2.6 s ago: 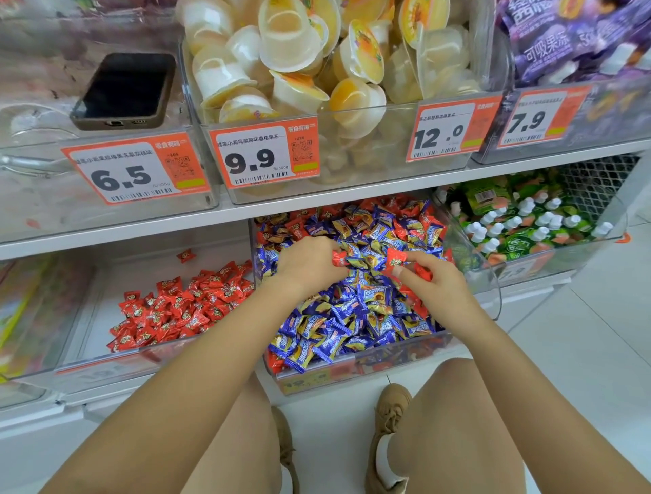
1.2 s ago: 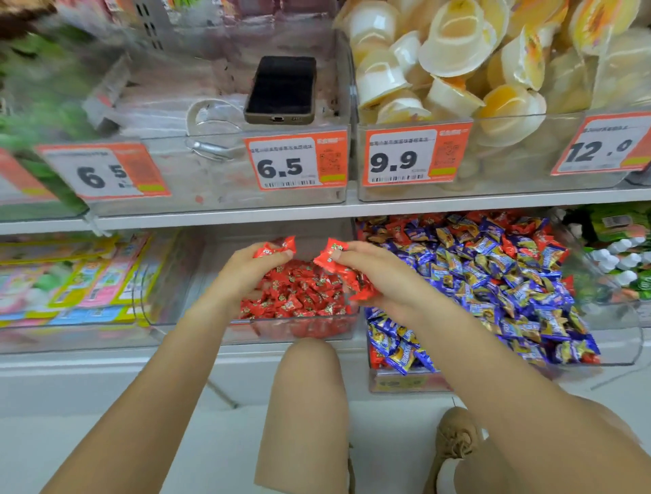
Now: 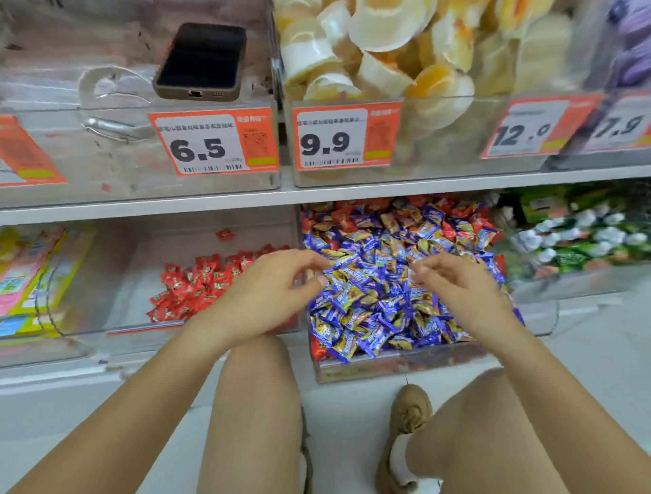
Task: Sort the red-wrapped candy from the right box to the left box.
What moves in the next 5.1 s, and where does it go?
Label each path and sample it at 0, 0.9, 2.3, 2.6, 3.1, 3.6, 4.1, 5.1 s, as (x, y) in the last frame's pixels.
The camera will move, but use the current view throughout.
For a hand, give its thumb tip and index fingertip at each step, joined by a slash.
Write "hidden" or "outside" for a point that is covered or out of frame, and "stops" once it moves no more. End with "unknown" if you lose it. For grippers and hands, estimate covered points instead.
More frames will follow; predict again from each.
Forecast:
handful of red-wrapped candies: hidden hidden hidden hidden hidden hidden (345, 274) (332, 325)
left hand: (327, 276)/(331, 267) (396, 329)/(372, 261) (363, 307)/(353, 284) (346, 277)/(355, 274) (373, 322)/(367, 298) (361, 287)/(364, 292) (325, 272)/(349, 268) (336, 318)/(342, 305)
right hand: (418, 269)/(410, 273) (402, 280)/(400, 255) (414, 293)/(407, 273) (394, 322)/(376, 309) (421, 310)/(412, 295) (406, 308)/(391, 303) (391, 309)/(370, 287) (363, 306)/(350, 291)

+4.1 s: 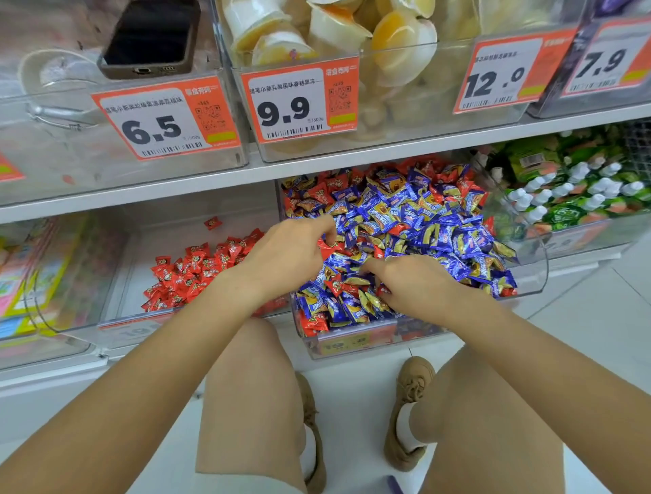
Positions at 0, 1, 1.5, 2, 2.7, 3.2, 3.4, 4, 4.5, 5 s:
handful of red-wrapped candies: (325, 249) (316, 300) (324, 285) (331, 271) (297, 281) (304, 315) (307, 328) (265, 281) (262, 268) (192, 264)
handful of red-wrapped candies: hidden hidden (351, 282) (396, 247) (345, 318) (396, 281) (395, 278) (323, 304) (332, 290) (270, 267)
left hand: (306, 248)/(330, 242) (319, 293)/(326, 280) unknown
right hand: (378, 281)/(356, 261) (350, 279)/(336, 266) (354, 279)/(340, 266) (379, 247)/(385, 244) (322, 333)/(326, 316) (371, 279)/(385, 297) (372, 280)/(368, 287) (320, 296)/(309, 284) (325, 285)/(323, 274) (254, 247)/(260, 263)

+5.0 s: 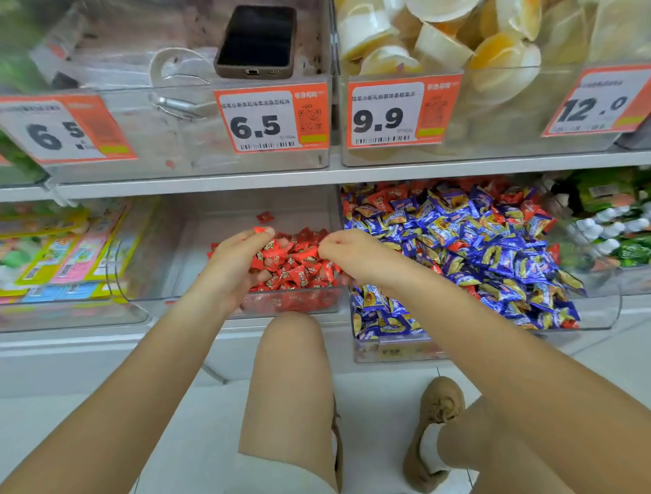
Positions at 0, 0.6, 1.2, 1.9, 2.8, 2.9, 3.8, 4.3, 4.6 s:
left hand: (277, 231)/(280, 234) (268, 226)/(275, 223) (454, 239)/(440, 201) (485, 229)/(467, 232) (541, 204)/(512, 217) (550, 212)/(517, 222) (472, 247)/(460, 235) (412, 261)/(456, 268) (430, 238)/(437, 239)
right hand: (321, 246)/(325, 262) (303, 253)/(295, 243) (514, 247)/(518, 216) (520, 227)/(504, 222) (560, 232)/(553, 222) (552, 237)/(546, 222) (524, 242)/(517, 228) (491, 241)/(478, 232) (484, 241)/(470, 229)

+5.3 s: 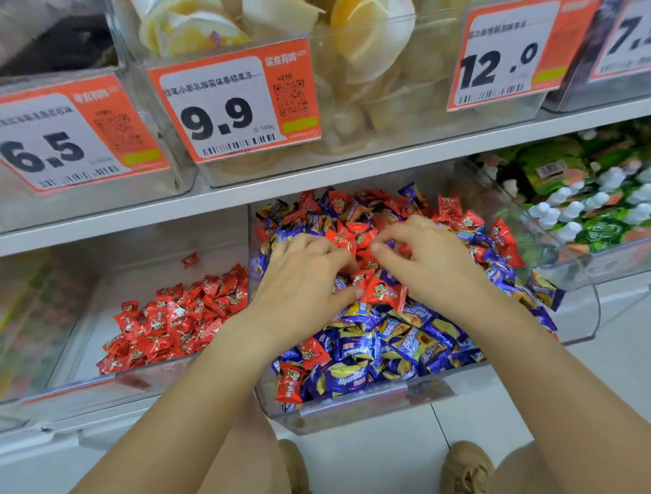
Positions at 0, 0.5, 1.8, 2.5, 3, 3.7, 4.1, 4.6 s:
handful of red-wrapped candies: hidden (347, 278) (370, 238) (290, 245) (305, 301) (312, 305) (314, 339) (314, 346)
handful of red-wrapped candies: (401, 250) (414, 233) (395, 281) (392, 250) (374, 260) (408, 244) (401, 250) (400, 256)
left hand: (368, 286)/(361, 264) (364, 286)/(359, 255) (376, 236)/(375, 205) (314, 251)/(291, 263) (313, 310)/(336, 286) (312, 310)/(343, 283) (325, 368)/(330, 311) (299, 359)/(335, 318)
right hand: (372, 243)/(368, 245) (386, 235)/(400, 237) (381, 288)/(360, 262) (368, 251)/(360, 238) (363, 258)/(357, 246) (385, 246)/(386, 229) (381, 253)/(381, 236) (382, 260)/(381, 244)

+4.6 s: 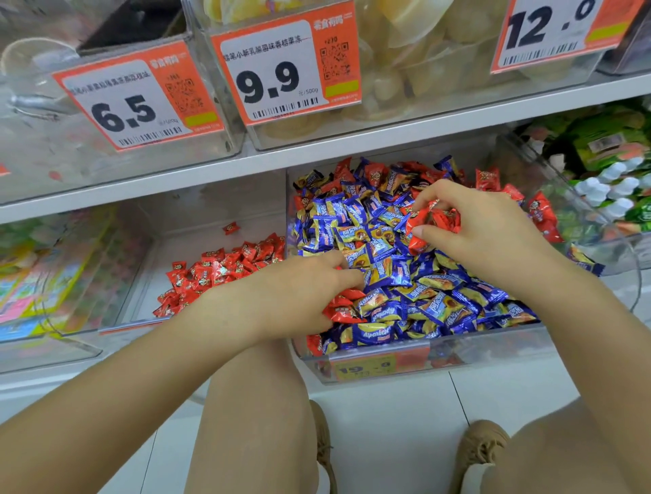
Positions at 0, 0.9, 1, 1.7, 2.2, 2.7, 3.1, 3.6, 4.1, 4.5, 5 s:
handful of red-wrapped candies: (343, 305) (227, 254) (200, 258) hidden hidden hidden hidden hidden hidden hidden hidden
handful of red-wrapped candies: (431, 223) (326, 220) (273, 219) hidden hidden hidden hidden hidden hidden hidden hidden
handful of red-wrapped candies: hidden hidden hidden hidden hidden (315, 305) (254, 288) (248, 272) (304, 257) (423, 196) (425, 211)
handful of red-wrapped candies: hidden hidden hidden hidden hidden (368, 258) (352, 272) (331, 289) (490, 218) (552, 188) (477, 202)
left hand: (329, 315)/(363, 281) (239, 229)/(255, 232) (216, 236)/(224, 241) (167, 230)/(184, 225) (322, 322)/(321, 308) (305, 299)/(304, 302) (252, 276)/(257, 278) (236, 260)/(236, 272) (303, 247)/(329, 241) (438, 203)/(439, 178) (437, 217)/(446, 196)
right hand: (413, 226)/(413, 211) (308, 219)/(307, 203) (261, 222)/(260, 208) (202, 216)/(219, 218) (370, 276)/(367, 267) (361, 260)/(347, 250) (299, 340)/(305, 331) (303, 296)/(312, 292) (437, 212)/(469, 229) (523, 181)/(503, 166) (460, 204)/(468, 203)

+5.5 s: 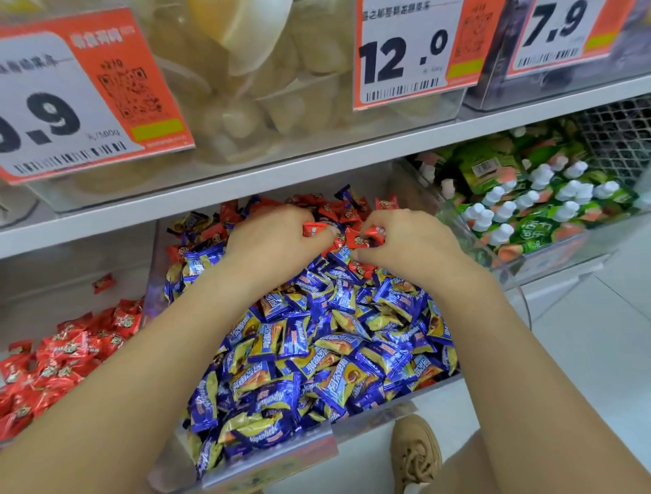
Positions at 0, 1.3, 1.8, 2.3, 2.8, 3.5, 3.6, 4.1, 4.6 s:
handful of red-wrapped candies: (318, 230) (344, 242) (318, 237) (306, 239) (155, 310) hidden hidden hidden hidden
handful of red-wrapped candies: (367, 236) (399, 230) (377, 251) (391, 228) (301, 285) hidden hidden hidden hidden
left hand: (338, 222)/(305, 240) (324, 239)/(349, 224) (329, 230)/(322, 220) (319, 233)/(314, 231) (178, 280)/(195, 292) outside outside (283, 304)/(303, 294) (410, 209)/(399, 223)
right hand: (348, 241)/(357, 224) (383, 222)/(372, 223) (354, 275)/(380, 243) (370, 225)/(367, 227) (273, 260)/(267, 269) outside/(63, 284) (26, 302)/(38, 308) (381, 262)/(379, 253) (468, 240)/(457, 211)

